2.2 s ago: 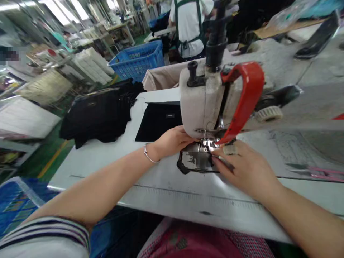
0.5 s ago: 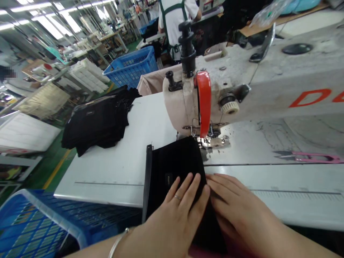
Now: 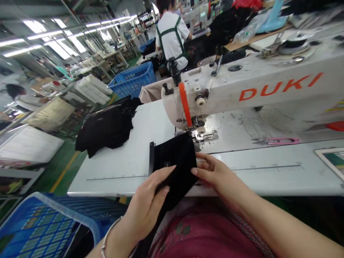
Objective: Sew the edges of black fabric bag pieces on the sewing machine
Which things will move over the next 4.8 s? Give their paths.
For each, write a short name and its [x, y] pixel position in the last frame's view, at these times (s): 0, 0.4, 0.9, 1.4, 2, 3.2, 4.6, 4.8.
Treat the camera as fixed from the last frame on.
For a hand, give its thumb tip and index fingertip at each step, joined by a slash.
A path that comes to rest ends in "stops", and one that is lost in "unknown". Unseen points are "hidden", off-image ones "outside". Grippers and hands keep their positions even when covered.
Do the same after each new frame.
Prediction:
black fabric bag piece: [173, 171] [175, 176] [175, 174] [175, 173] [175, 171] [171, 133] [166, 121] [164, 123]
right hand: [193, 172]/[193, 157] [198, 210]/[207, 217] [204, 223]/[206, 228] [205, 217]/[209, 233] [218, 219]/[204, 215] [203, 166]/[195, 159] [200, 147]/[196, 144] [201, 146]/[199, 145]

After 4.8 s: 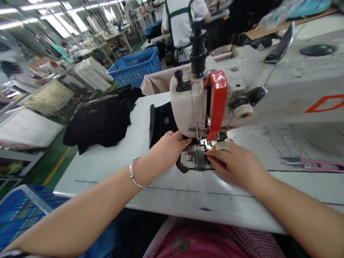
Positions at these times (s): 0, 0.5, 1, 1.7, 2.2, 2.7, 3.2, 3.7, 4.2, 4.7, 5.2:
black fabric bag piece: [168, 123] [175, 193] [171, 181] [171, 173] [170, 159] [168, 138] [164, 128] [167, 137] [165, 134] [165, 133] [162, 133]
left hand: [187, 146]/[194, 143] [195, 169]/[203, 158] [193, 164]/[202, 154] [203, 210]/[209, 190] [200, 191]/[204, 177] [196, 162]/[200, 154] [190, 153]/[194, 149] [198, 155]/[201, 153] [198, 148]/[199, 150] [198, 146]/[198, 149] [195, 146]/[198, 148]
right hand: [211, 158]/[208, 155] [210, 164]/[205, 162] [214, 170]/[208, 172] [223, 195]/[229, 210] [214, 173]/[203, 171] [214, 162]/[203, 154] [216, 152]/[214, 151] [210, 159]/[203, 156] [210, 155]/[204, 152] [210, 153]/[205, 150] [208, 152]/[202, 150]

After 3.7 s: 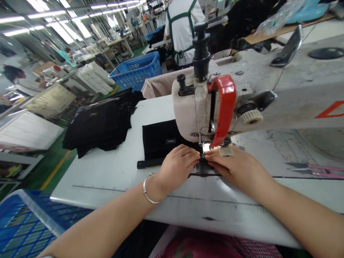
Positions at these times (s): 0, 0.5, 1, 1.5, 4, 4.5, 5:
black fabric bag piece: [98, 118] [98, 118] [98, 118] [98, 118] [98, 118] [98, 118] [87, 124]
left hand: [200, 160]/[202, 158] [200, 152]/[201, 154] [200, 150]/[199, 153] [197, 150]/[199, 152] unknown
right hand: [212, 163]/[205, 161] [213, 159]/[206, 156] [212, 158]/[206, 154] [210, 156]/[203, 154] outside unknown

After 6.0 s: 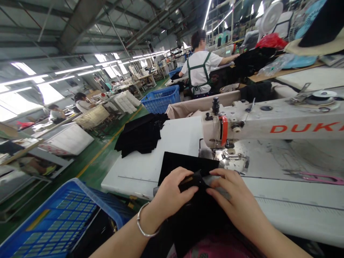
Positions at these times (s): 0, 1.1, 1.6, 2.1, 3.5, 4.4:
black fabric bag piece: [191, 197] [196, 201] [161, 215] [189, 167] [192, 172] [192, 168]
left hand: [196, 189]/[196, 181] [191, 187]/[189, 182] [185, 174]/[188, 174] [209, 148]/[210, 147] [215, 166]/[217, 158] [198, 170]/[203, 163]
right hand: [211, 189]/[211, 190] [214, 190]/[216, 194] [204, 209]/[183, 206] [220, 167]/[212, 168] [227, 175]/[215, 171] [229, 196]/[223, 191]

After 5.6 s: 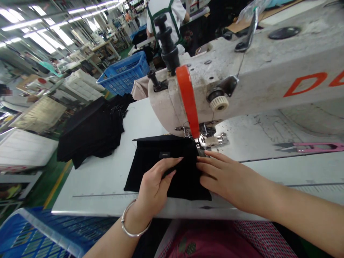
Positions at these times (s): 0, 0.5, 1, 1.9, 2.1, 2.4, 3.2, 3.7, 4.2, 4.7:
black fabric bag piece: [166, 168] [168, 167] [166, 166] [165, 168] [164, 166] [162, 157] [164, 157] [164, 157] [162, 145] [157, 128]
left hand: [172, 171]/[180, 160] [171, 167]/[180, 160] [182, 178]/[196, 175] [193, 184]/[204, 160] [194, 181]/[203, 158] [192, 172]/[200, 153] [198, 189]/[206, 180] [202, 194]/[208, 190] [193, 174]/[201, 172] [187, 147]/[194, 148]
right hand: [207, 185]/[201, 182] [213, 184]/[194, 177] [205, 187]/[197, 186] [211, 194]/[202, 192] [210, 191]/[201, 189] [209, 185]/[198, 183] [219, 196]/[208, 195] [220, 198]/[209, 194] [212, 181]/[201, 174] [205, 165]/[198, 155]

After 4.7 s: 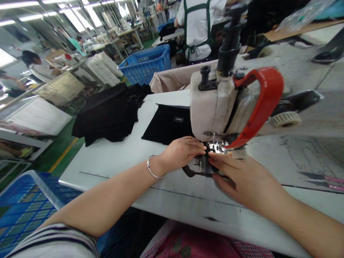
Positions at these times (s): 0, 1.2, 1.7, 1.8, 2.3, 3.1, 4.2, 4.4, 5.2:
black fabric bag piece: [173, 125] [160, 161] [186, 208] [184, 204] [181, 195] [181, 194] [182, 194] [181, 186] [182, 145]
left hand: [200, 151]/[207, 154] [196, 148]/[201, 140] [196, 164]/[211, 160] [194, 159]/[209, 156] [188, 243]/[213, 224] outside/[214, 254] outside [207, 255]/[215, 251] [202, 188]/[211, 187]
right hand: [216, 174]/[209, 162] [225, 162]/[225, 158] [222, 176]/[210, 170] [220, 175]/[209, 168] [225, 193]/[216, 181] outside outside outside/[216, 252] [220, 202]/[209, 191]

